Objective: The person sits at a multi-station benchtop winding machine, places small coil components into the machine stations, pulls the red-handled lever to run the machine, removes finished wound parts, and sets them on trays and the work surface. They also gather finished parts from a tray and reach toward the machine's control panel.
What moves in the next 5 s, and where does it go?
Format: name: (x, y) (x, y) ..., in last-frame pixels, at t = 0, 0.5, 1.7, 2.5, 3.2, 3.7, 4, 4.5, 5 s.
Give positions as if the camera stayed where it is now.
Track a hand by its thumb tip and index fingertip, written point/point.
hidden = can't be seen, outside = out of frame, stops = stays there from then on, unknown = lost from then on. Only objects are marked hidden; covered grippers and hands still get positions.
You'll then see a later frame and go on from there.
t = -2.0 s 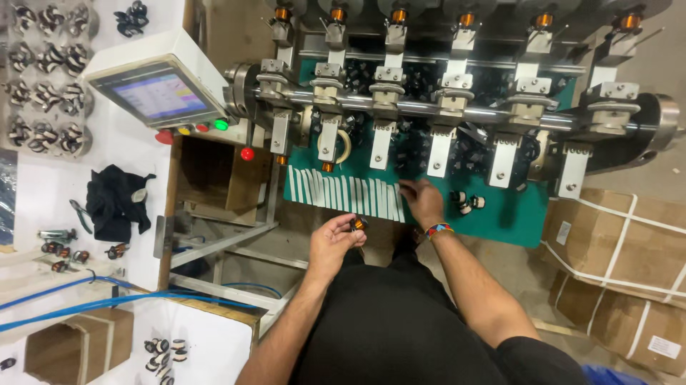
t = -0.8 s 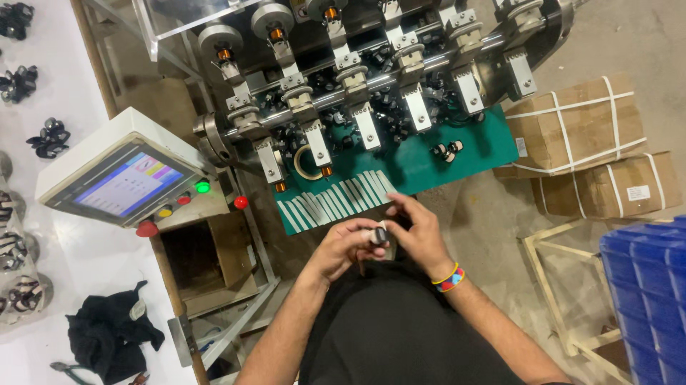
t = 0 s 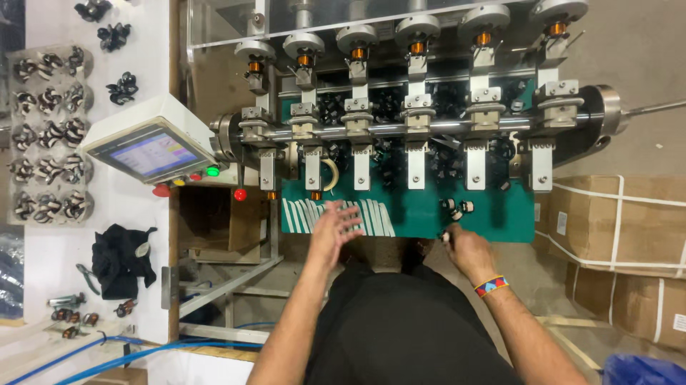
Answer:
copper-wound coil: (446, 237) (449, 214) stops
handful of black bobbins: hidden hidden hidden hidden hidden (376, 275) (335, 239) (371, 238) (383, 245)
left hand: (330, 203)/(344, 202) (327, 200)/(333, 207) (342, 211)/(348, 222) (416, 172)/(393, 146) (386, 167)/(384, 162) (377, 245)/(395, 254) (331, 218)/(347, 216) (376, 214)/(389, 223) (401, 227)/(403, 238)
right hand: (444, 236)/(449, 227) (446, 231)/(451, 213) (418, 267)/(420, 259) (483, 284)/(484, 279) (482, 290)/(483, 287) (400, 197)/(403, 177) (383, 180)/(389, 154) (378, 239)/(384, 214) (406, 242)/(408, 215)

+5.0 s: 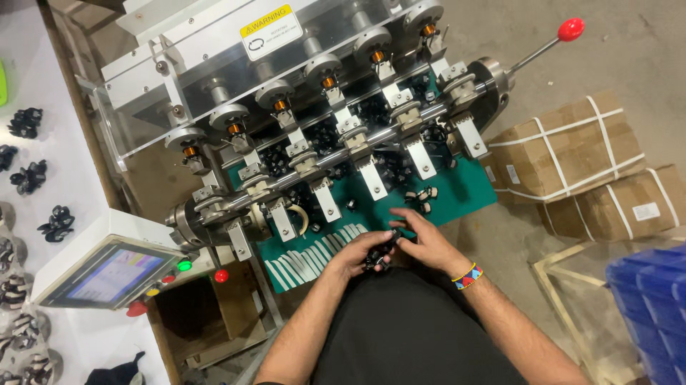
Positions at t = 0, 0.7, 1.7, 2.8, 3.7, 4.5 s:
handful of black bobbins: (381, 253) (393, 241) (381, 229) (396, 249) (381, 247) (351, 244)
black bobbin: hidden (457, 176) (448, 196) (423, 193) (382, 223) (382, 207)
left hand: (389, 231)/(395, 241) (389, 216)/(392, 217) (385, 199)/(379, 204) (388, 225)/(393, 223) (368, 220)/(379, 236) (363, 246)/(354, 235)
right hand: (399, 241)/(390, 217) (454, 186)/(447, 182) (448, 200)/(441, 198) (421, 193)/(415, 193) (390, 225)/(385, 220) (396, 193)/(383, 204)

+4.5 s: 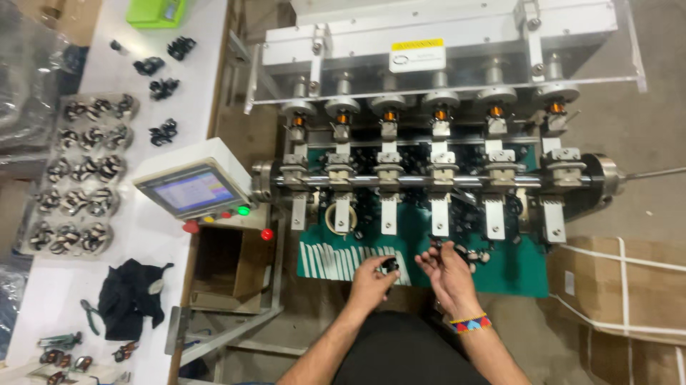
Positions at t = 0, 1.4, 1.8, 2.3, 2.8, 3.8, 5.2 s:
handful of black bobbins: (388, 266) (352, 276) (349, 262) (322, 272) (326, 270) (325, 271) hidden
black bobbin: (437, 247) (398, 244) (398, 244) (398, 244) (398, 244) (398, 244) hidden
black bobbin: hidden hidden (344, 260) (352, 245) (352, 244) (349, 244) (345, 126)
left hand: (399, 274)/(394, 260) (347, 284)/(355, 262) (345, 271)/(343, 253) (325, 272)/(328, 264) (327, 269)/(333, 260) (321, 266)/(329, 265) (277, 223)/(289, 227)
right hand: (453, 241)/(435, 246) (362, 272)/(356, 266) (358, 266)/(358, 260) (373, 249)/(359, 248) (373, 246)/(358, 247) (372, 243)/(353, 246) (316, 255)/(317, 248)

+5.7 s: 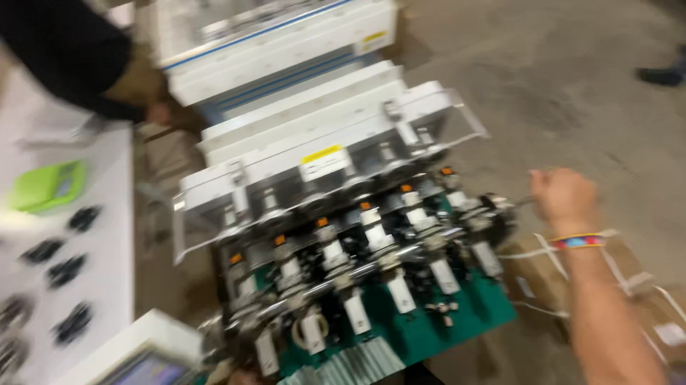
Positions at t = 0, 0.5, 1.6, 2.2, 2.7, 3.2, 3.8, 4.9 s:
copper-wound coil: hidden hidden hidden outside outside (354, 361) (418, 375) (378, 379)
left hand: (249, 334)/(252, 347) (216, 327)/(220, 331) outside outside outside/(361, 380) (360, 369)/(350, 347) (422, 384)/(409, 364) outside/(371, 376)
right hand: (534, 174)/(544, 186) (506, 198)/(490, 205) (338, 352)/(329, 327) outside outside/(351, 371) (409, 384)/outside (443, 375)/(439, 374) outside

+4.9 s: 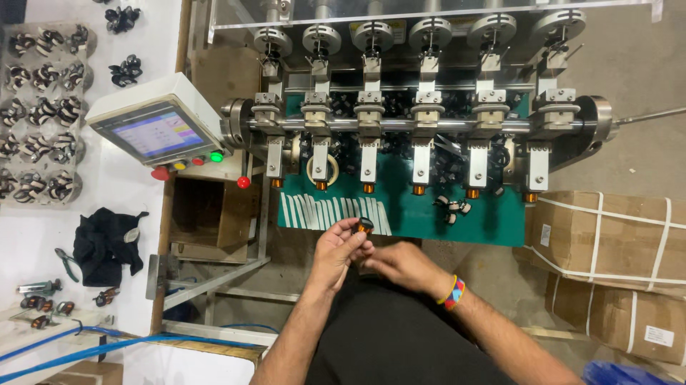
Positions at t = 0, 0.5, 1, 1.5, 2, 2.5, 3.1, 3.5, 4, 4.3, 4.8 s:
copper-wound coil: (363, 226) (315, 244) (344, 229) (366, 223) (358, 235) (340, 236) (350, 236) (435, 219) hidden hidden hidden
white tape strip: (385, 218) (380, 218) (350, 249) (378, 235) hidden hidden hidden hidden hidden hidden hidden
left hand: (360, 235)/(358, 221) (316, 250)/(316, 235) (346, 240)/(346, 222) (372, 235)/(374, 216) (365, 224)/(379, 217) (348, 242)/(353, 201) (356, 236)/(360, 230) (366, 192)/(359, 180) (388, 178)/(387, 166) (367, 187)/(366, 172) (357, 216)/(358, 194)
right hand: (373, 260)/(374, 256) (374, 198)/(379, 197) (350, 240)/(355, 231) (384, 252)/(384, 253) (375, 240)/(377, 233) (350, 243)/(353, 238) (353, 252)/(351, 233) (428, 210)/(432, 202) (429, 259)/(432, 250) (400, 245)/(394, 228) (339, 231)/(338, 216)

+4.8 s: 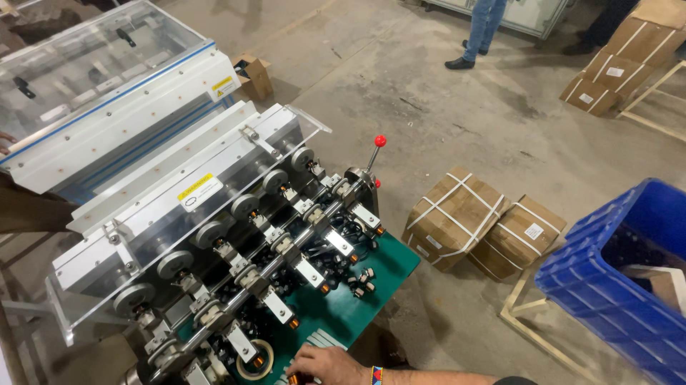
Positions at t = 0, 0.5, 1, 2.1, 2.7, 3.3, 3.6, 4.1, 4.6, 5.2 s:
copper-wound coil: (297, 379) (275, 371) (342, 357) (323, 329) outside (294, 376) (306, 369) (336, 349) (338, 351) (317, 378)
white tape strip: hidden hidden (324, 340) (324, 340) (324, 340) (300, 368) (324, 368) (343, 343) (340, 347) hidden
left hand: (310, 362)/(295, 344) (282, 374)/(268, 360) (348, 365)/(337, 352) (333, 336)/(318, 325) outside outside/(285, 364) (317, 374)/(306, 358) (326, 357)/(333, 343) (346, 358)/(329, 341) outside/(304, 363)
right hand: (302, 383)/(291, 373) (310, 377)/(306, 384) (332, 315)/(335, 323) (345, 329)/(347, 329) (318, 332)/(312, 324) (298, 377)/(289, 368) (340, 381)/(346, 383) (337, 336)/(333, 332) (337, 330)/(330, 329) (320, 374)/(318, 370)

